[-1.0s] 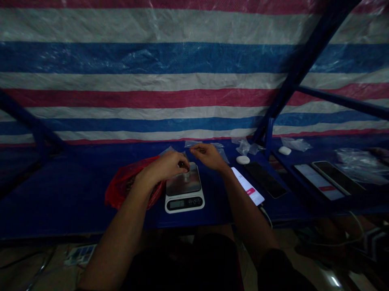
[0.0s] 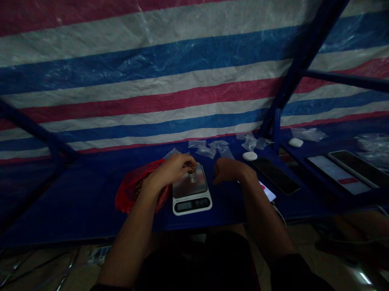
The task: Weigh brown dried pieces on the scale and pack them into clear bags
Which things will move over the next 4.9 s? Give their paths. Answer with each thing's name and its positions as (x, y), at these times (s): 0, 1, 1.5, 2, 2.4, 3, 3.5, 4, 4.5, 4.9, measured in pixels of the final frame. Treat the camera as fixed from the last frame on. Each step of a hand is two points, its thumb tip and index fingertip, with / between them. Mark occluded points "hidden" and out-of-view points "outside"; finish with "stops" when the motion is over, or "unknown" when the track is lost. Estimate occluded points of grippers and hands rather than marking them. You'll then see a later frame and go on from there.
left hand: (191, 169)/(197, 169) (164, 175)/(168, 174) (154, 190)/(158, 189) (178, 172)/(182, 171) (190, 170)/(195, 171) (192, 168)/(196, 164) (191, 160)/(195, 160) (173, 165)/(178, 154) (177, 167)/(179, 158) (178, 163)/(179, 155)
right hand: (216, 184)/(222, 179) (189, 169)/(188, 169) (193, 160)/(193, 163) (193, 160)/(194, 163) (194, 160)/(194, 163) (196, 157)/(195, 161) (197, 156)/(196, 160) (198, 157)/(198, 161) stops

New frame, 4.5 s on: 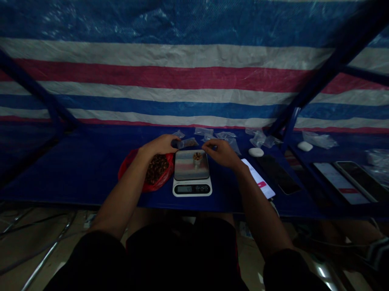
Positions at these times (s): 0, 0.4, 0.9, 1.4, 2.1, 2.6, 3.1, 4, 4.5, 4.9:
clear zip bag with brown pieces: (187, 143) (189, 143) (189, 143) (191, 142) (184, 138) (163, 122) (165, 126) (170, 132) (170, 133) (179, 143)
left hand: (181, 151)/(183, 142) (182, 147)/(184, 139) (182, 149)/(181, 141) (186, 150)/(183, 144) (178, 143)/(181, 137) (166, 120)/(160, 108) unknown
right hand: (203, 147)/(201, 151) (204, 147)/(202, 150) (203, 146)/(202, 150) (203, 146)/(201, 150) (204, 147)/(202, 150) (199, 144)/(195, 145) (178, 150)/(176, 152) (181, 134)/(177, 133) (207, 161)/(204, 145) (194, 157)/(193, 151)

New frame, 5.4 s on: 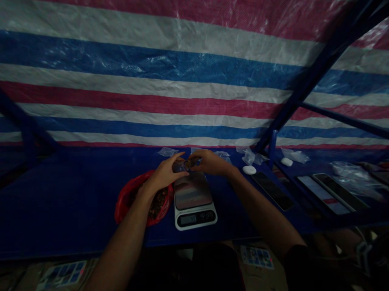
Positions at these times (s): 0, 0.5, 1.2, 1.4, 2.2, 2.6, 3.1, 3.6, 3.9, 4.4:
small clear cup: (193, 163) (188, 160) (194, 154) (198, 181) (195, 186) stops
clear zip bag with brown pieces: (181, 167) (178, 163) (171, 156) (175, 162) (179, 165) stops
left hand: (188, 174)/(186, 152) (187, 170)/(183, 150) (181, 160)/(174, 144) (180, 162)/(178, 152) (158, 195)/(164, 186) (156, 196)/(162, 194) (148, 193)/(153, 193) (197, 178)/(203, 182) (197, 180)/(205, 180) (201, 175)/(208, 176)
right hand: (192, 170)/(187, 163) (187, 166)/(179, 163) (194, 162)/(187, 150) (197, 185)/(193, 173) (207, 158)/(202, 163) (203, 163)/(201, 170) (205, 161)/(202, 170) (207, 159)/(204, 167) stops

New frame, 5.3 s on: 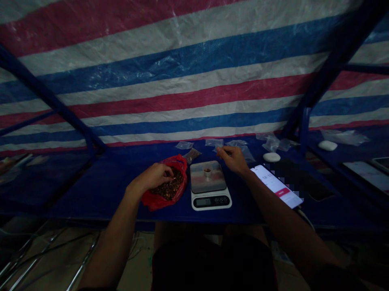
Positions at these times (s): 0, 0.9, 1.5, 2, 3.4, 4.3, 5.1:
clear zip bag with brown pieces: (192, 154) (192, 155) (191, 155) (205, 144) (204, 154) (200, 153) (203, 151)
left hand: (172, 179)/(174, 178) (208, 167)/(215, 167) (186, 160)/(187, 155) (203, 137)/(199, 144) (203, 148)/(204, 150) (197, 144)/(196, 145) (202, 145)/(200, 146)
right hand: (217, 148)/(218, 158) (218, 147)/(218, 157) (220, 145)/(217, 156) (214, 148)/(213, 142) (213, 149)/(213, 153) stops

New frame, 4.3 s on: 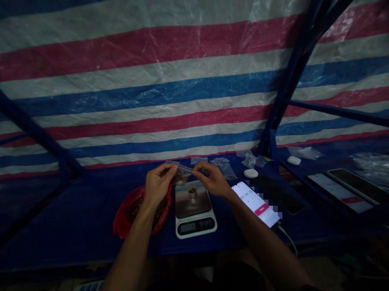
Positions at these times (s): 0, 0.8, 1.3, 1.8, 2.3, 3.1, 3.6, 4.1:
clear zip bag with brown pieces: (182, 175) (186, 172) (188, 175) (188, 174) (189, 175) (190, 173) (178, 162) (188, 187)
left hand: (179, 166)/(179, 167) (184, 167)/(183, 167) (187, 170)/(186, 170) (184, 168)/(183, 167) (188, 168)/(187, 168) (190, 166)/(189, 168) (176, 158)/(177, 157) (193, 190)/(195, 182)
right hand: (193, 171)/(194, 174) (195, 168)/(195, 171) (193, 170)/(192, 172) (195, 168)/(195, 170) (192, 170)/(192, 171) (195, 168)/(193, 169) (199, 174)/(196, 174) (199, 187)/(196, 188)

